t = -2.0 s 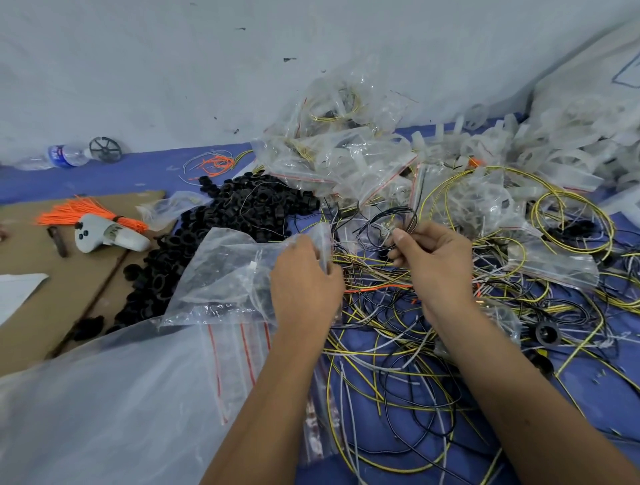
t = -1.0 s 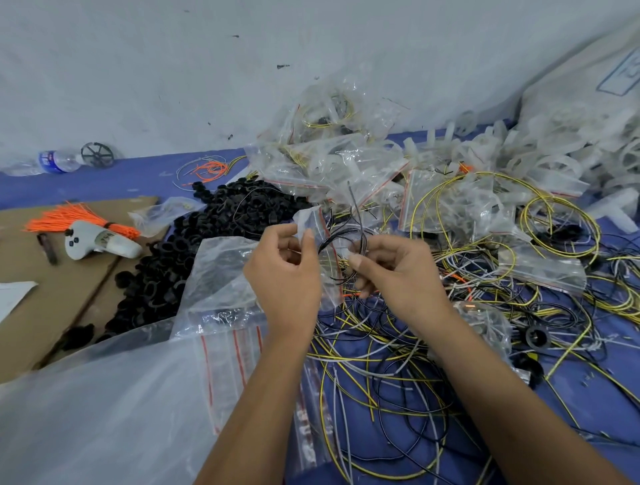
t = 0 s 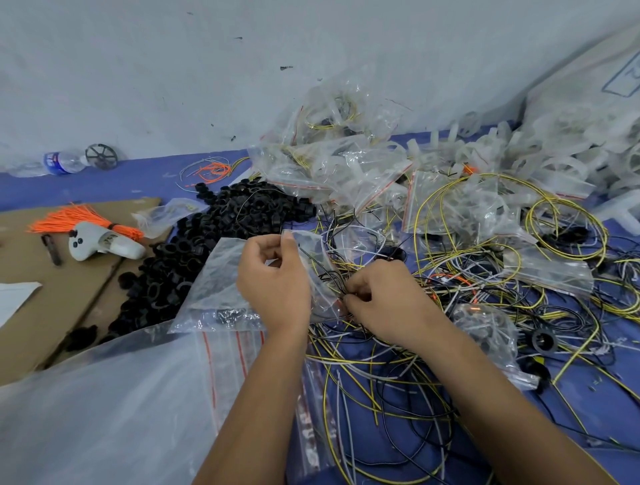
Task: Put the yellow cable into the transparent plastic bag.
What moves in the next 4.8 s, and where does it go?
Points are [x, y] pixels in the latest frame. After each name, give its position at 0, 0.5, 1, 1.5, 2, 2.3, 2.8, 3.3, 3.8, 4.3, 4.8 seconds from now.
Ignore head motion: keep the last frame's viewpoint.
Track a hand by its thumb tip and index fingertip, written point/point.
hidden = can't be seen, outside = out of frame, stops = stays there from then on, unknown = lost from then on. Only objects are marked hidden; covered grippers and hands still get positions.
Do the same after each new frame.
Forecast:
transparent zip bag: [245, 285] [258, 282] [254, 279] [249, 277] [246, 272] [245, 275] [250, 280] [244, 281] [236, 280] [249, 279] [249, 279]
coiled black cable: [322, 280] [299, 278] [274, 275] [248, 273] [247, 278] [244, 279] [253, 276] [248, 273] [253, 276] [258, 278] [258, 278]
yellow cable: hidden hidden hidden hidden hidden hidden hidden [376, 277] [376, 277] [376, 277] [418, 277]
left hand: [283, 231]/[285, 242] [348, 234]/[341, 246] [347, 237]/[348, 245] [347, 238]/[341, 237] [327, 238]/[329, 244] [321, 238]/[325, 246] [305, 248]/[309, 252] [312, 258]/[302, 250] [275, 264]/[272, 240] [394, 272]/[396, 269] [394, 284]/[397, 276]
right hand: [348, 293]/[362, 307] [355, 285]/[342, 296] [321, 248]/[317, 269] [316, 235]/[322, 250] [333, 199]/[293, 243] [320, 221]/[299, 249] [376, 222]/[365, 233] [370, 279]/[378, 270] [422, 250]/[425, 253] [432, 283]/[456, 290] [432, 288]/[452, 293]

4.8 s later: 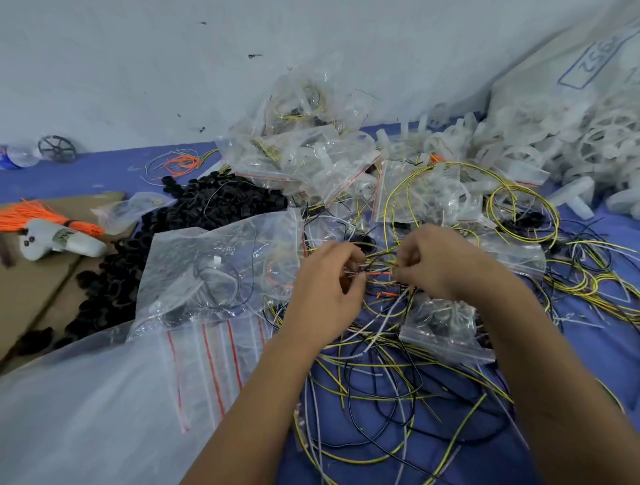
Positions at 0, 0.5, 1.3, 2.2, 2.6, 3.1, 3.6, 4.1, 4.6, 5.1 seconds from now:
yellow cable: [385, 265] [365, 234] [412, 118] [315, 201] [306, 184] [302, 204] [346, 225] [345, 231] [308, 223] [305, 223]
left hand: [362, 273]/[363, 264] [348, 233]/[337, 216] [317, 237]/[318, 239] [324, 231]/[331, 257] [299, 215]/[323, 224] [316, 223]/[321, 259] [288, 214]/[277, 193] [332, 235]/[343, 232] [298, 225]/[313, 224] [286, 227]/[300, 227]
right hand: [398, 275]/[416, 279] [372, 228]/[363, 234] [476, 86]/[457, 91] [324, 192]/[318, 198] [335, 162]/[326, 173] [329, 217]/[334, 235] [350, 221]/[360, 234] [343, 236]/[357, 252] [314, 203]/[322, 233] [316, 215]/[326, 256]

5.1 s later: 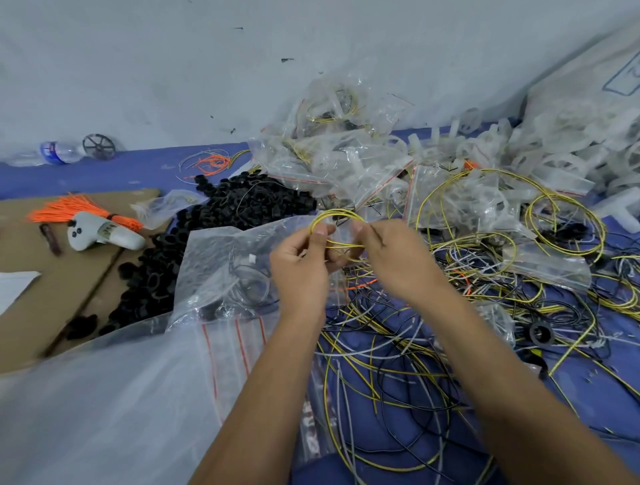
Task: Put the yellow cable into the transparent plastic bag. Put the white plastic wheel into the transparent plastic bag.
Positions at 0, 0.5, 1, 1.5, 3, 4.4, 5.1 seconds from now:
transparent zip bag: [245, 270] [248, 272] [252, 272] [251, 272] [252, 272] [262, 266] [267, 261]
yellow cable: [338, 225] [357, 206] [453, 177] [485, 149] [421, 203] [318, 224] [311, 248]
left hand: [320, 228]/[334, 229] [319, 216]/[332, 236] [330, 262]/[320, 259] [335, 256]/[319, 260] [335, 263]/[328, 268] [340, 237]/[338, 249] [352, 237]/[350, 247]
right hand: [352, 218]/[360, 259] [379, 220]/[386, 254] [443, 192]/[438, 211] [457, 163]/[468, 181] [420, 206]/[413, 229] [353, 240]/[364, 254] unknown

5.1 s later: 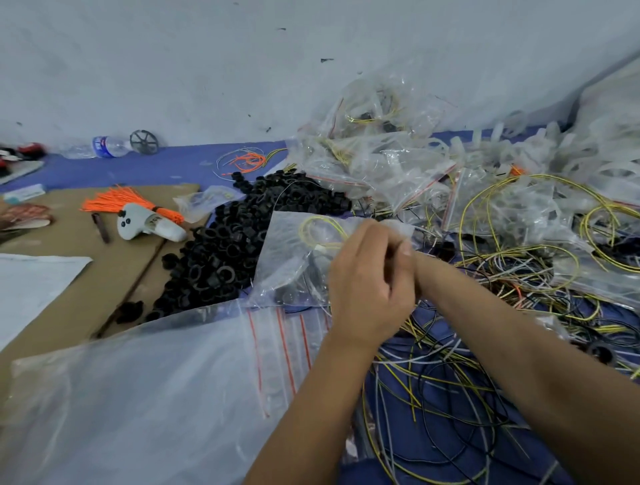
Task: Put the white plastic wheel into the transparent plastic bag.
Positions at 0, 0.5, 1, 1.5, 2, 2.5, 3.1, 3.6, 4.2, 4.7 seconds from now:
transparent zip bag: [315, 260] [343, 263] [340, 260] [319, 261] [315, 260] [327, 261] [340, 268] [343, 264] stops
yellow cable: [349, 249] [343, 265] [341, 247] [303, 245] [315, 243] [308, 250] [325, 262] [328, 258] [326, 245] [326, 255]
left hand: [397, 241]/[394, 250] [290, 236]/[292, 250] [248, 232]/[277, 249] [400, 232]/[375, 252] [386, 238]/[380, 258] [399, 234]/[399, 252] [308, 283]/[301, 255] [281, 243]/[274, 246] [286, 251]/[282, 248] [316, 277]/[289, 240]

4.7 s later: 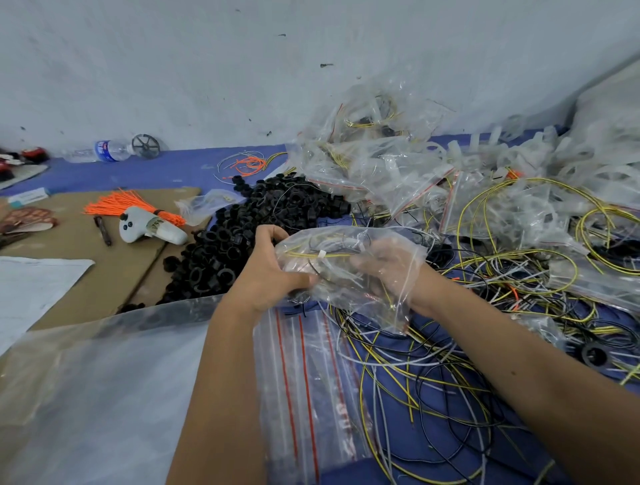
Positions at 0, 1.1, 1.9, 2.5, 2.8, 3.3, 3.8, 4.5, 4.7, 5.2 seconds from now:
transparent zip bag: [345, 270] [341, 271] [333, 277] [331, 278] [336, 277] [329, 278] [329, 274] [329, 275] [330, 275] [333, 272]
yellow cable: [325, 257] [316, 269] [293, 262] [296, 266] [311, 269] [305, 269] [309, 268] [309, 266] stops
small crumpled clear zip bag: [485, 208] [485, 208] [485, 208] [485, 208] [485, 208] [485, 208] [485, 208] [467, 202] [482, 209] [495, 232]
left hand: [315, 280]/[288, 242] [275, 226]/[274, 229] [365, 242]/[358, 253] [370, 262]/[367, 263] [429, 225]/[406, 236] [423, 260]/[398, 243] [415, 255]/[406, 263] [417, 259]/[414, 268] stops
right hand: [349, 260]/[357, 278] [347, 261]/[351, 273] [354, 272]/[337, 263] [400, 263]/[397, 254] [437, 233]/[412, 240] [422, 244]/[410, 258] [540, 195]/[532, 184] [430, 236]/[434, 225] [433, 212]/[435, 224] [468, 183]/[455, 160]

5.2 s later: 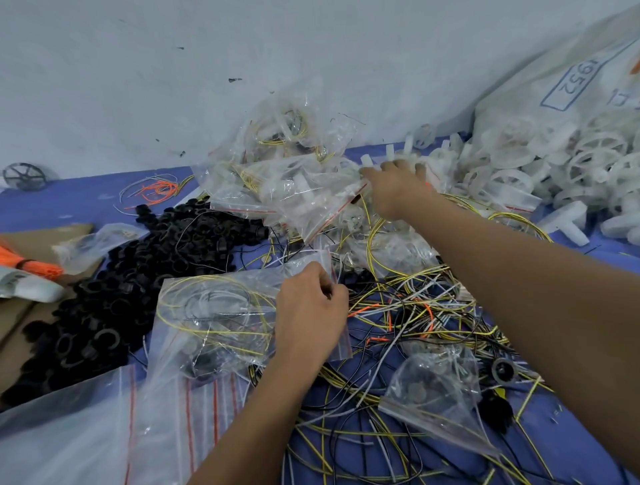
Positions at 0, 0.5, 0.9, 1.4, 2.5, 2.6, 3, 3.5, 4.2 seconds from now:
transparent zip bag: [240, 315] [239, 318] [232, 318] [231, 320] [252, 321] [256, 321] [257, 321] [264, 315] [250, 319]
yellow cable: [215, 313] [209, 312] [196, 310] [197, 317] [212, 324] [214, 324] [218, 323] [230, 312] [215, 322]
small white plastic wheel: [385, 178] [382, 169] [339, 269] hidden [236, 306] [229, 313] [234, 314] [259, 308] [233, 312]
large white spoked plastic wheel: [433, 234] [433, 234] [433, 234] [433, 234] [433, 234] [433, 234] [433, 234] [433, 234] [377, 216]
left hand: [333, 282]/[331, 295] [317, 274]/[315, 288] [299, 263]/[302, 272] [328, 253]/[327, 262] [353, 258]/[349, 272] [354, 257]/[351, 272] [349, 257]/[349, 271] [373, 291]/[366, 304] [315, 253]/[317, 265]
right hand: [382, 197]/[368, 174] [401, 169]/[399, 159] [357, 257]/[356, 258] [322, 291]/[316, 278] [321, 336]/[310, 318] [323, 326]/[302, 324] [345, 274]/[332, 280] [426, 244]/[424, 235] [396, 231]/[407, 208]

